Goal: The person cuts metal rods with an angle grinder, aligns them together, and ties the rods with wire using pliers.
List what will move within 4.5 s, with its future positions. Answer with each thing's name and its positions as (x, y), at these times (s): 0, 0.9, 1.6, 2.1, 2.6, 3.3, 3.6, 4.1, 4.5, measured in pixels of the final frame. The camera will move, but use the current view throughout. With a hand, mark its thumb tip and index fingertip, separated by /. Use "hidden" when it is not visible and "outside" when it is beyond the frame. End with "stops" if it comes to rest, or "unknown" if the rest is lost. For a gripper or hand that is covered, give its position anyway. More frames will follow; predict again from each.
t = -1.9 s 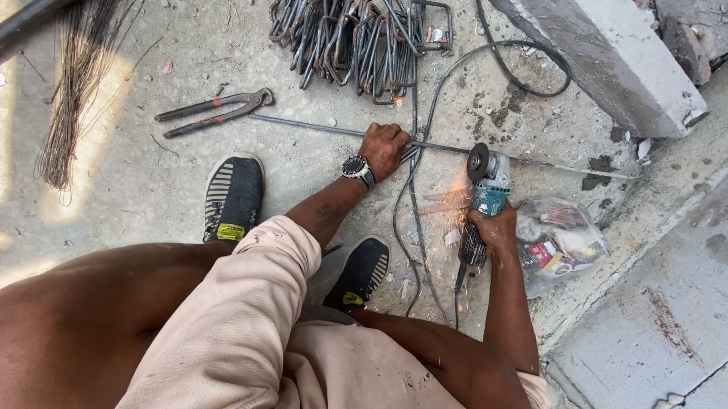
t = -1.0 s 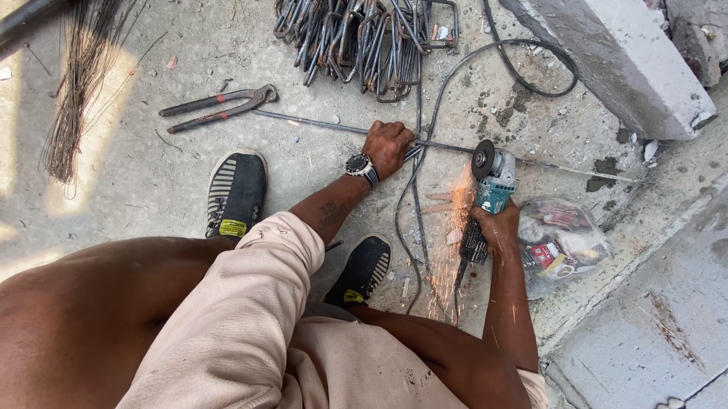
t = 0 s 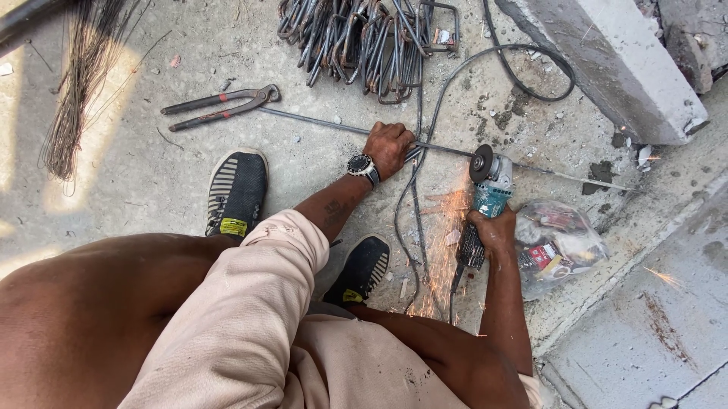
teal angle grinder: (489, 202) (488, 202) (487, 201) (485, 205) (485, 206) (488, 204) (488, 200) (484, 217) (533, 184)
short dark steel rod: (366, 132) (365, 130) (365, 132) (365, 131) (366, 133) (367, 134) (368, 133) (371, 133) (374, 92)
short cement-stained steel rod: (564, 175) (566, 181) (561, 184) (554, 183) (554, 185) (553, 187) (553, 190) (554, 169) (554, 169)
left hand: (411, 144)/(411, 140) (410, 143)/(411, 138) (408, 144)/(409, 140) (408, 145)/(410, 140) (408, 144)/(411, 139) (410, 146)/(412, 142) (409, 144)/(411, 141) (415, 147)/(415, 143) (447, 194)/(444, 167)
right hand: (470, 215)/(480, 201) (470, 215)/(480, 202) (469, 213)/(477, 202) (465, 215)/(477, 208) (467, 219)/(476, 212) (468, 214)/(478, 203) (470, 213)/(479, 202) (464, 224)/(475, 212) (506, 187)/(509, 180)

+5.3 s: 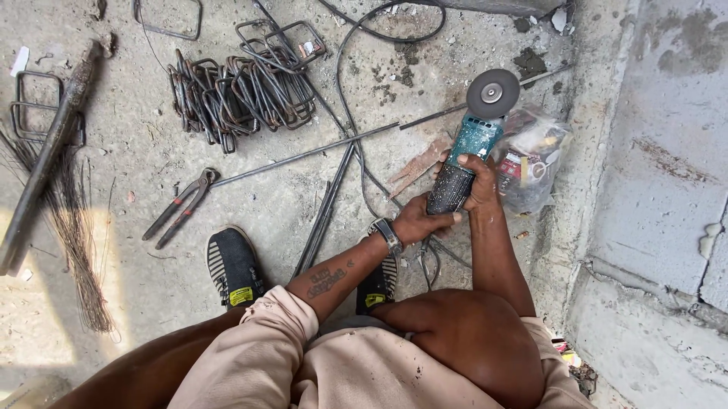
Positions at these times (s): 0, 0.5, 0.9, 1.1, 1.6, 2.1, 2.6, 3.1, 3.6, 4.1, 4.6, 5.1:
teal angle grinder: (473, 141) (446, 150) (487, 158) (491, 132) (499, 77) (509, 109) (476, 87) (450, 95) (469, 89) (481, 115) (473, 95) (464, 74)
short dark steel rod: (307, 153) (307, 153) (254, 144) (268, 123) (368, 86) (409, 77) (160, 40) outside outside outside outside outside
short cement-stained steel rod: (464, 107) (464, 107) (464, 107) (464, 107) (464, 107) (484, 35) (295, 4) (86, 291) (145, 407) (222, 392) (226, 323) (229, 290)
left hand: (455, 219)/(448, 207) (412, 239)/(403, 196) (271, 145)/(271, 141) (287, 126)/(287, 123) (365, 112)/(363, 109) (415, 96)/(415, 90) (208, 114)/(209, 107) (83, 393)/(84, 387) outside (221, 406)/(219, 395) (220, 367)/(219, 354) (266, 387)/(262, 375)
right hand: (460, 158)/(449, 149) (423, 171)/(436, 155) (457, 175)/(483, 155) (462, 149)/(485, 131) (473, 90)/(492, 78) (480, 113)/(501, 108) (451, 97)/(484, 88) (421, 109)/(454, 102) (432, 120)/(465, 116) (423, 158)/(461, 138) (240, 356)/(207, 353) (270, 357)/(261, 361)

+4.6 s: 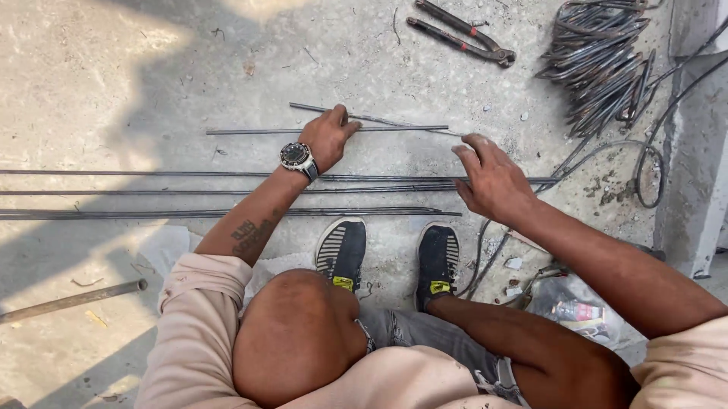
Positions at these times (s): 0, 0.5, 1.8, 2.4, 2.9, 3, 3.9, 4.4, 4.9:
teal angle grinder: (619, 259) (634, 246) stops
short dark steel rod: (326, 130) (327, 184) (399, 194) (395, 192) (394, 192) (395, 194) (384, 189) (397, 198) (398, 197)
short cement-stained steel rod: (379, 120) (399, 102) stops
long steel rods: (227, 212) (227, 212) (309, 201) (316, 194) (297, 192) (290, 191) (279, 196) (270, 202) (311, 202)
left hand: (345, 135)/(359, 128) (345, 196)/(344, 183) (397, 195)/(395, 192) (401, 192)/(406, 186) (399, 198)/(420, 187) (399, 199)/(423, 189) (410, 192)/(408, 186) (405, 202)/(408, 196) (412, 197)/(410, 197)
right hand: (453, 181)/(453, 147) (396, 193)/(393, 186) (499, 208)/(503, 200) (420, 188)/(413, 191) (431, 188)/(426, 194) (432, 188)/(426, 195) (435, 194)/(434, 199) (437, 190)/(437, 194) (434, 190)/(431, 194)

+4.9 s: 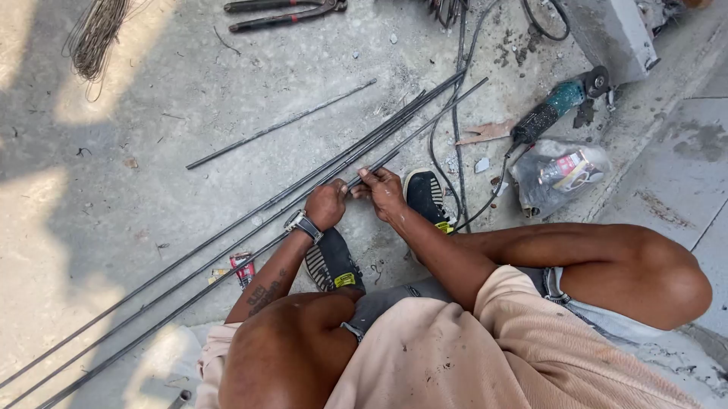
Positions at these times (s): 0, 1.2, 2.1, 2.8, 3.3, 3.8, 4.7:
short dark steel rod: (337, 195) (331, 192) hidden (331, 180) (329, 185) (310, 185) (311, 185)
long steel rods: (262, 251) (208, 272) (224, 269) (224, 253) (221, 252) (232, 240) (236, 235)
thin tie wire: hidden hidden hidden (330, 94) (285, 85) (299, 70) (354, 70)
left hand: (346, 188)/(345, 189) (356, 179)/(348, 179) (350, 180)/(347, 177) (346, 172)/(341, 176) (346, 176)/(343, 174) (341, 161)/(338, 168) (343, 159)/(339, 160)
right hand: (362, 170)/(363, 175) (153, 97)/(145, 94) outside (366, 92)/(356, 78) (232, 88)/(234, 76) (297, 71)/(291, 67) (358, 80)/(361, 77)

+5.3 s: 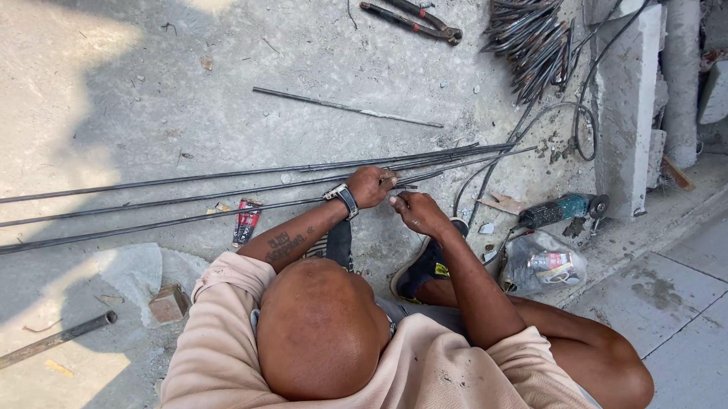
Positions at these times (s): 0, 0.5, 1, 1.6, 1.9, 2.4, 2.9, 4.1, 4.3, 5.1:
short dark steel rod: (351, 193) (350, 194) (350, 194) (348, 196) (372, 191) (352, 196) (373, 189) stops
thin tie wire: (392, 194) (401, 199) (401, 198) (401, 201) (399, 192) (402, 196) (396, 188) (403, 181) (403, 184) (402, 186)
right hand: (395, 200)/(401, 211) (401, 213)/(409, 223) (408, 211)/(407, 211) (408, 216)/(413, 226) (401, 203)/(401, 196) (403, 197)/(403, 197) (398, 190)/(399, 192) (405, 181)/(407, 185) (405, 183)/(408, 190) (402, 187)/(405, 190)

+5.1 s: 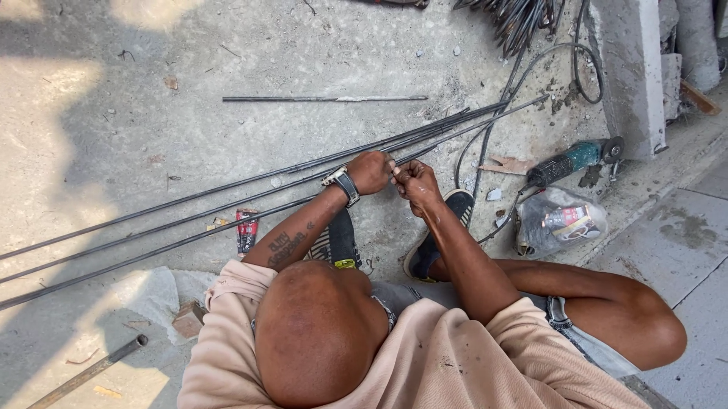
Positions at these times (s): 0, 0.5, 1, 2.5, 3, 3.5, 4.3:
pliers with red and black handles: hidden hidden hidden (402, 24) (425, 191) (419, 196) (419, 198)
thin tie wire: (395, 169) (397, 167) (399, 168) (402, 191) (406, 193) (395, 174) (398, 173)
right hand: (395, 170)/(398, 173) (398, 169)/(397, 171) (403, 171)/(405, 170) (406, 27)/outside (451, 215)/(449, 199) (427, 231)/(433, 193) (421, 223)/(427, 206)

